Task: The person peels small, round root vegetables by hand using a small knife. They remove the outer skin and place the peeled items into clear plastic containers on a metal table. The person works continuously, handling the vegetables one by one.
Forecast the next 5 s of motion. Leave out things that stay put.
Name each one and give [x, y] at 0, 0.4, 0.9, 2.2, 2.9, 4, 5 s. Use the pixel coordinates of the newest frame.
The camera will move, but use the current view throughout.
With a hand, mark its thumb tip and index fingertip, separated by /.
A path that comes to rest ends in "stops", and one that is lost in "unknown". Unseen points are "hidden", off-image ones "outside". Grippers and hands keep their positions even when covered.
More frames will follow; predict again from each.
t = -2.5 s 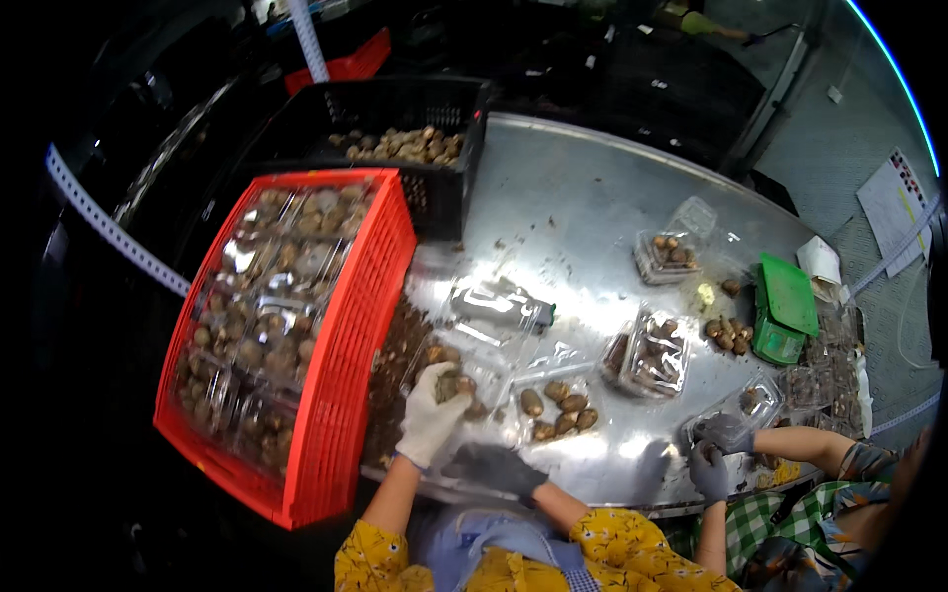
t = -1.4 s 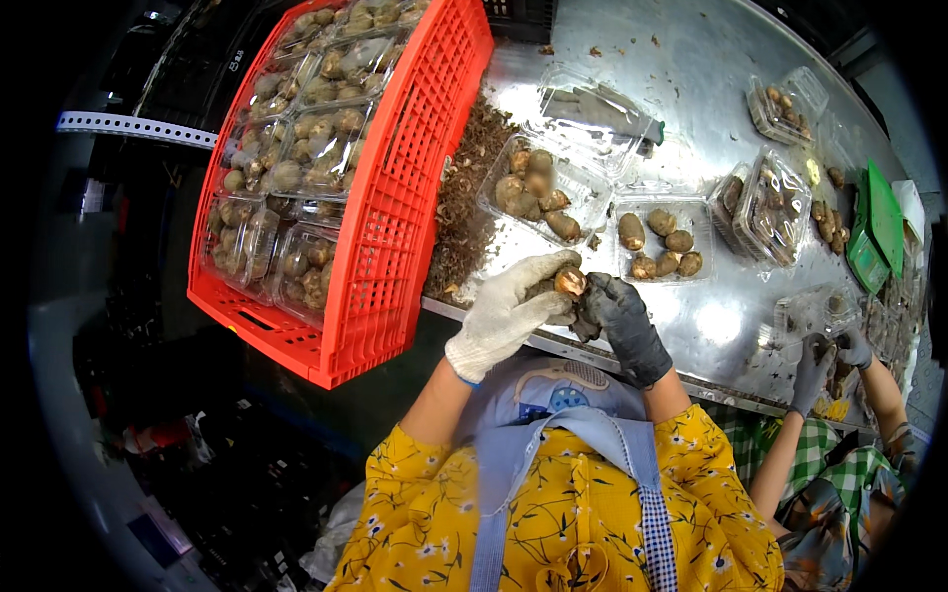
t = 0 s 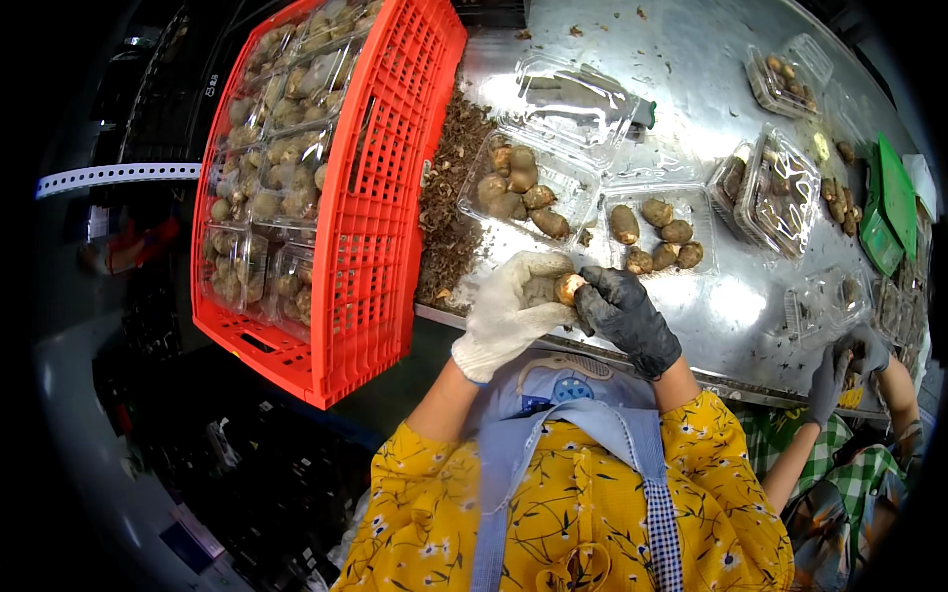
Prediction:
small round taro root: [569, 289] [567, 279] [648, 230] stops
slender taro root: [505, 206] [505, 206] [505, 206] [546, 289] [560, 273] [567, 282] [568, 274]
left hand: [568, 312]/[562, 262] [561, 294]/[568, 251] [589, 238]/[585, 194] [549, 301]/[558, 268] [556, 292]/[555, 249] [552, 297]/[557, 259] [552, 272]/[566, 254]
right hand: [575, 291]/[571, 291] [591, 276]/[588, 279] [542, 327]/[539, 307] [567, 309]/[565, 289] [576, 280]/[562, 270] [599, 271]/[580, 287] [582, 289]/[576, 284]

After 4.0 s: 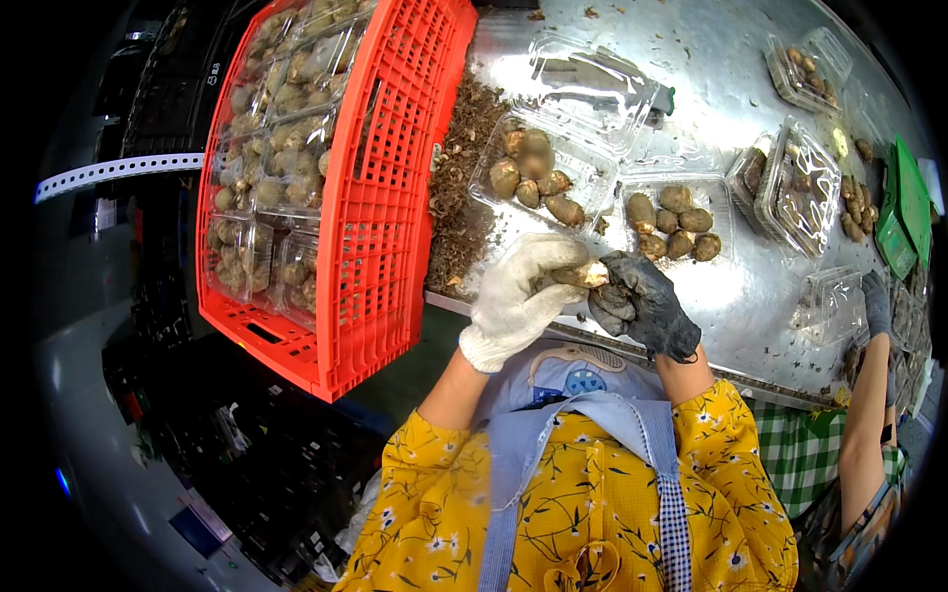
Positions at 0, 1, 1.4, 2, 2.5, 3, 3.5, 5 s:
slender taro root: [582, 274] [583, 266] [618, 257] [719, 224] stops
taro root with a pale tip: [552, 182] [552, 182] [552, 182] [558, 174] [558, 262] [564, 278] [577, 296] [575, 275]
small peeling knife: [606, 272] [601, 275] [598, 271] [593, 266] [589, 262] [588, 276] hidden [591, 268]
left hand: [567, 289]/[573, 250] [567, 264]/[582, 243] [619, 262]/[616, 224] [552, 192]/[556, 181] [562, 279]/[559, 234] [557, 295]/[566, 246] [574, 306]/[596, 267] [573, 291]/[581, 241]
right hand: [616, 263]/[596, 279] [598, 280]/[592, 274] [576, 296]/[574, 276] [562, 310]/[557, 292] [581, 287]/[587, 256] [591, 305]/[582, 284] [595, 306]/[591, 290] [589, 272]/[572, 277]

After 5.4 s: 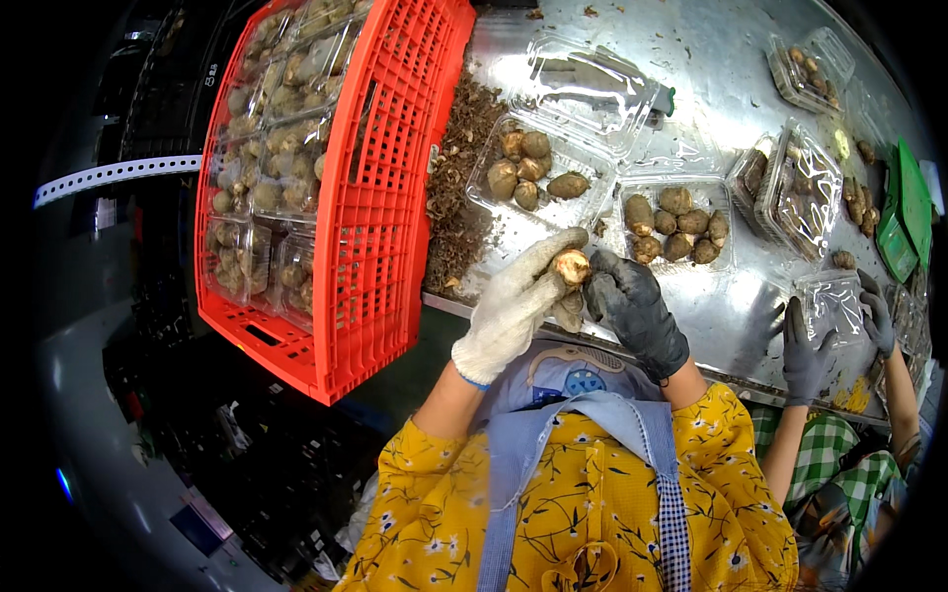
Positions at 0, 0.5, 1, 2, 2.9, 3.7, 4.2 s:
taro root with a pale tip: [570, 268] [569, 276] [571, 265] [573, 268] [593, 261] [668, 238] [668, 238]
long brown taro root: [567, 185] [567, 185] [567, 185] [567, 185] [567, 185] [578, 174] [515, 250]
small peeling knife: [590, 266] [602, 271] [596, 269] [587, 264] hidden hidden [562, 279]
left hand: [566, 272]/[576, 238] [561, 278]/[579, 253] [572, 268]/[571, 239] [564, 267]/[582, 245] [594, 267]/[586, 233] [574, 196]/[571, 159] [506, 251]/[523, 208]
right hand: [583, 293]/[579, 269] [590, 290]/[587, 269] [590, 276]/[591, 261] [585, 285]/[590, 251] [589, 272]/[582, 263] [545, 309]/[563, 299] [570, 272]/[560, 283]

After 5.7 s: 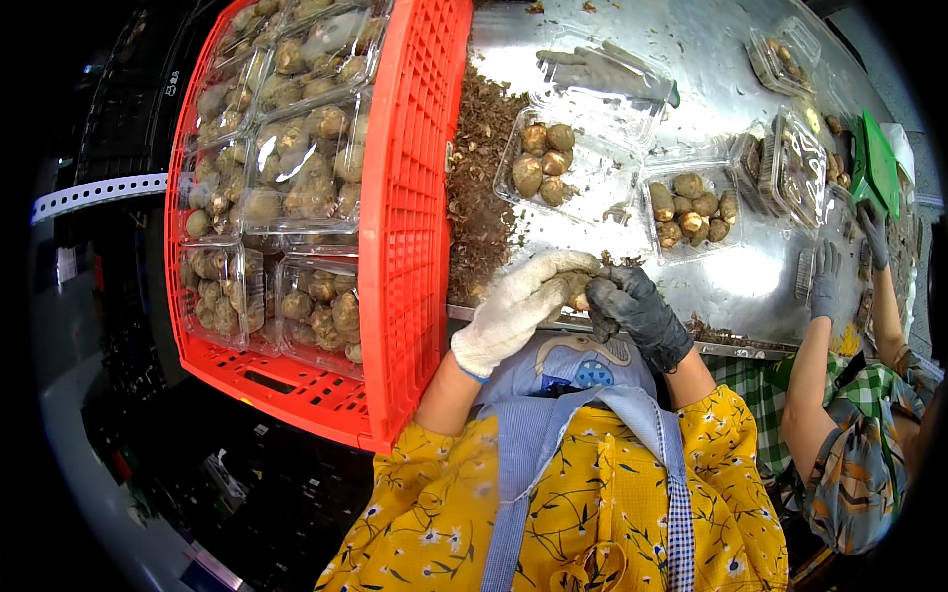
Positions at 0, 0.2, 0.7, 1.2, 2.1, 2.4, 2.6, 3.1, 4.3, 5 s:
long brown taro root: [576, 287] [577, 288] [583, 299] [580, 284] [572, 251] [572, 258] [578, 255] stops
small peeling knife: [598, 275] [597, 278] hidden hidden [587, 253] [591, 259] [605, 264] [603, 261] [602, 251] [598, 260]
left hand: [568, 286]/[587, 266] [567, 283]/[587, 262] [578, 292]/[598, 273] [564, 281]/[583, 258] [550, 236]/[568, 229] [547, 235]/[571, 228] [556, 255]/[570, 220] [578, 273]/[577, 231] [583, 260]/[578, 218] [575, 261]/[577, 224]
right hand: [591, 286]/[582, 296] [591, 279]/[580, 289] [590, 296]/[575, 295] [587, 291]/[585, 298] [586, 271]/[582, 245] [595, 264]/[589, 244] [620, 247]/[605, 241] [596, 268]/[600, 262] [598, 264]/[587, 238] [590, 264]/[575, 257]

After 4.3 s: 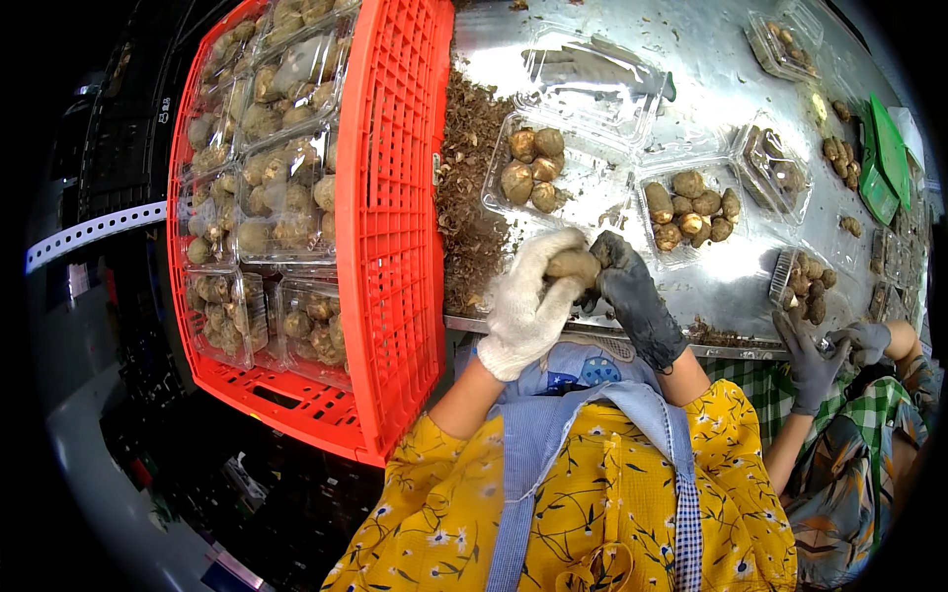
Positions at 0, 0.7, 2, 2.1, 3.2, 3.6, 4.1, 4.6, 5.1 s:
long brown taro root: [573, 266] [567, 266] [550, 289] [551, 293] [551, 68] hidden hidden hidden hidden
round brown taro root: [548, 142] [548, 142] [548, 142] [548, 142] [538, 134] [534, 131] [539, 184] [550, 266] [569, 280]
small peeling knife: [595, 259] [591, 269] hidden hidden hidden hidden hidden [578, 279] [589, 269]
left hand: [571, 273]/[567, 229] [564, 274]/[567, 234] [548, 290]/[541, 253] [547, 295]/[543, 258] [514, 46]/[532, 35] [553, 135]/[532, 116] [563, 205]/[540, 154] [547, 290]/[538, 236] [583, 300]/[572, 250]
right hand: [591, 274]/[580, 246] [582, 275]/[568, 266] [563, 274]/[555, 255] [562, 271]/[552, 254] [566, 277]/[549, 264] [568, 300]/[555, 291] [577, 295]/[564, 277] [593, 276]/[587, 283] [587, 280]/[577, 266]

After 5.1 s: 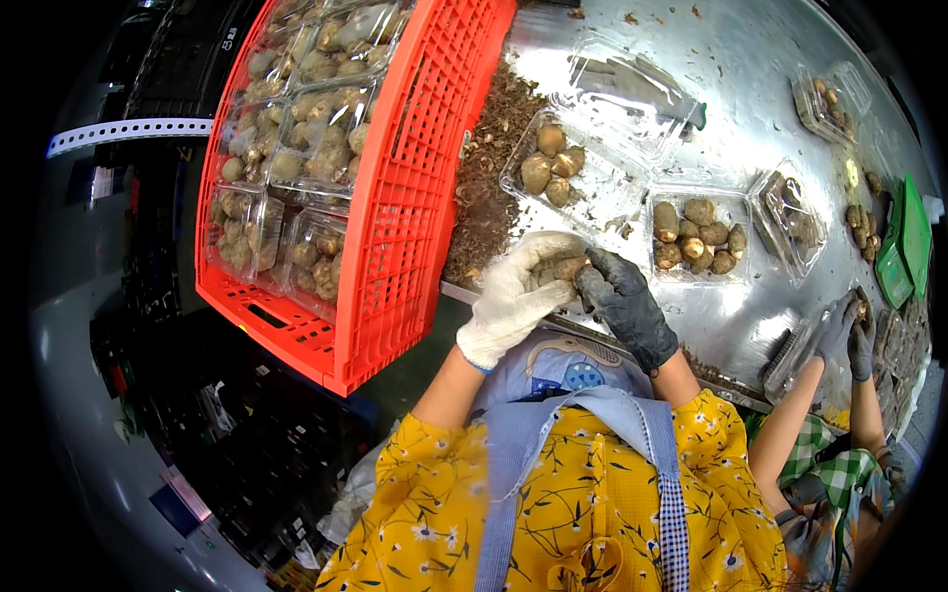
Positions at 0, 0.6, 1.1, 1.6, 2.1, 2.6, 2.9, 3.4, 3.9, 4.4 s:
round brown taro root: [564, 271] [574, 275] [576, 275] [565, 259] [574, 269] [579, 270] [578, 274] [586, 253] [685, 265] [685, 265]
orange-brown taro root: [564, 164] [564, 164] [564, 164] [564, 164] [564, 164] [564, 164] [564, 164] [564, 164] [569, 159] [572, 213]
left hand: [569, 287]/[571, 240] [567, 294]/[583, 244] [564, 294]/[588, 255] [549, 260]/[566, 220] [556, 270]/[577, 246] [566, 264]/[579, 250] [565, 259]/[582, 250] [578, 232]/[594, 222] [562, 177]/[551, 154] [557, 209]/[564, 182]
right hand: [580, 274]/[575, 261] [583, 290]/[590, 274] [583, 274]/[574, 274] [601, 257]/[597, 270] [592, 277]/[585, 262] [578, 294]/[584, 255] [589, 295]/[584, 265] [589, 274]/[588, 252] [568, 293]/[567, 284] [586, 271]/[574, 270]

